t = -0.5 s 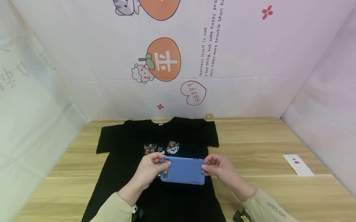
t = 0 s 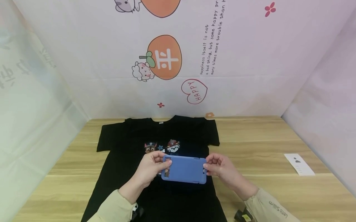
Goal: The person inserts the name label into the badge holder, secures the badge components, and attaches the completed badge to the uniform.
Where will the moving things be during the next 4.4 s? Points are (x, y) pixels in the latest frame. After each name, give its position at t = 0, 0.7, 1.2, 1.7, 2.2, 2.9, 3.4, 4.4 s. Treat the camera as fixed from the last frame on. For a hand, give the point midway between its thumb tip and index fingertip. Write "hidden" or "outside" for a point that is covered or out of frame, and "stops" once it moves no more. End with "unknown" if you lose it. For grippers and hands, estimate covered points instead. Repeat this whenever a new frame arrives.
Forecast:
blue badge holder frame with clear window: (181, 169) (181, 167) (180, 167) (179, 167) (177, 167) (170, 164) stops
solid blue badge back cover: (187, 170) (191, 168) (195, 168) (199, 168) (203, 167) (211, 166) (211, 180) (205, 186)
left hand: (174, 162) (175, 160) (170, 157) (171, 159) (169, 158) (162, 157) stops
right hand: (208, 165) (210, 163) (213, 162) (217, 163) (222, 162) (230, 159) (225, 168) (215, 171)

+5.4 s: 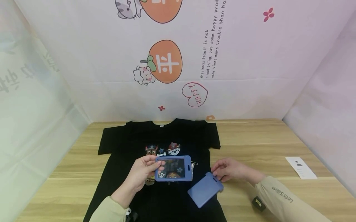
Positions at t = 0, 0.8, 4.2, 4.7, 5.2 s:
right hand: (217, 173) (228, 160) unknown

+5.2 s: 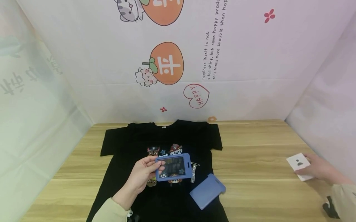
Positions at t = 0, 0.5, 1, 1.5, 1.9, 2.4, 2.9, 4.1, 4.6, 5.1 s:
blue badge holder frame with clear window: (173, 167) (173, 167) (173, 167) (173, 166) (175, 165) (178, 165) (179, 165) (182, 165) (186, 164) (189, 164)
white printed name card: (301, 166) (291, 160) (276, 158) (260, 162) (247, 167) (235, 167) (228, 162) (228, 162) (226, 162) (214, 160)
left hand: (165, 161) (165, 161) (164, 161) (164, 160) (166, 159) (169, 159) (170, 160) (173, 159) (177, 159) (180, 159)
right hand: (303, 162) (292, 156) (276, 151) (258, 152) (247, 158) (238, 158) (237, 158) (231, 152) (228, 148) (220, 148)

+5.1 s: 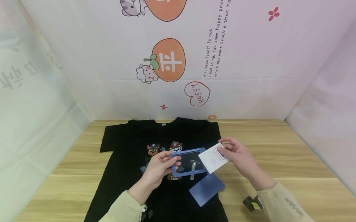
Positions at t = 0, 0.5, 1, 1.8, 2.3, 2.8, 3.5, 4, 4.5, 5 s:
white printed name card: (214, 158) (204, 158) (199, 157) (194, 160) (191, 163) (190, 163) (190, 163) (188, 164) (185, 164) (182, 164)
right hand: (221, 146) (214, 148) (208, 148) (203, 154) (201, 155) (203, 153) (202, 155) (207, 152) (218, 152) (221, 161)

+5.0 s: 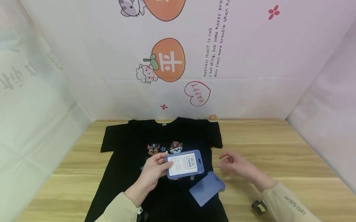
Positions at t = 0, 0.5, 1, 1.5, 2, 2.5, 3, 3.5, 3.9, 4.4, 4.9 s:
solid blue badge back cover: (207, 189) (207, 189) (207, 189) (207, 189) (207, 189) (207, 188) (208, 184) (212, 174) (217, 166) (217, 156) (210, 157)
right hand: (222, 161) (221, 171) (221, 173) (218, 177) (218, 177) (216, 176) (218, 171) (223, 165) (230, 158) (233, 151) (227, 152)

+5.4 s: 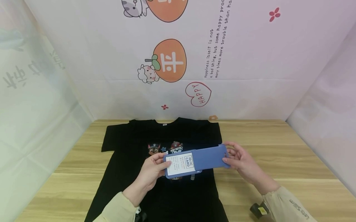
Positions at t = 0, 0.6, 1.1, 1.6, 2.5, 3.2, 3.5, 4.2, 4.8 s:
solid blue badge back cover: (211, 158) (209, 158) (207, 159) (204, 159) (199, 161) (197, 162) (195, 162) (194, 162) (192, 164)
white printed name card: (180, 164) (180, 164) (180, 164) (178, 164) (176, 165) (175, 165) (174, 165) stops
right hand: (225, 152) (225, 152) (222, 152) (219, 152) (215, 154) (212, 155) (210, 156) (209, 156) (207, 157)

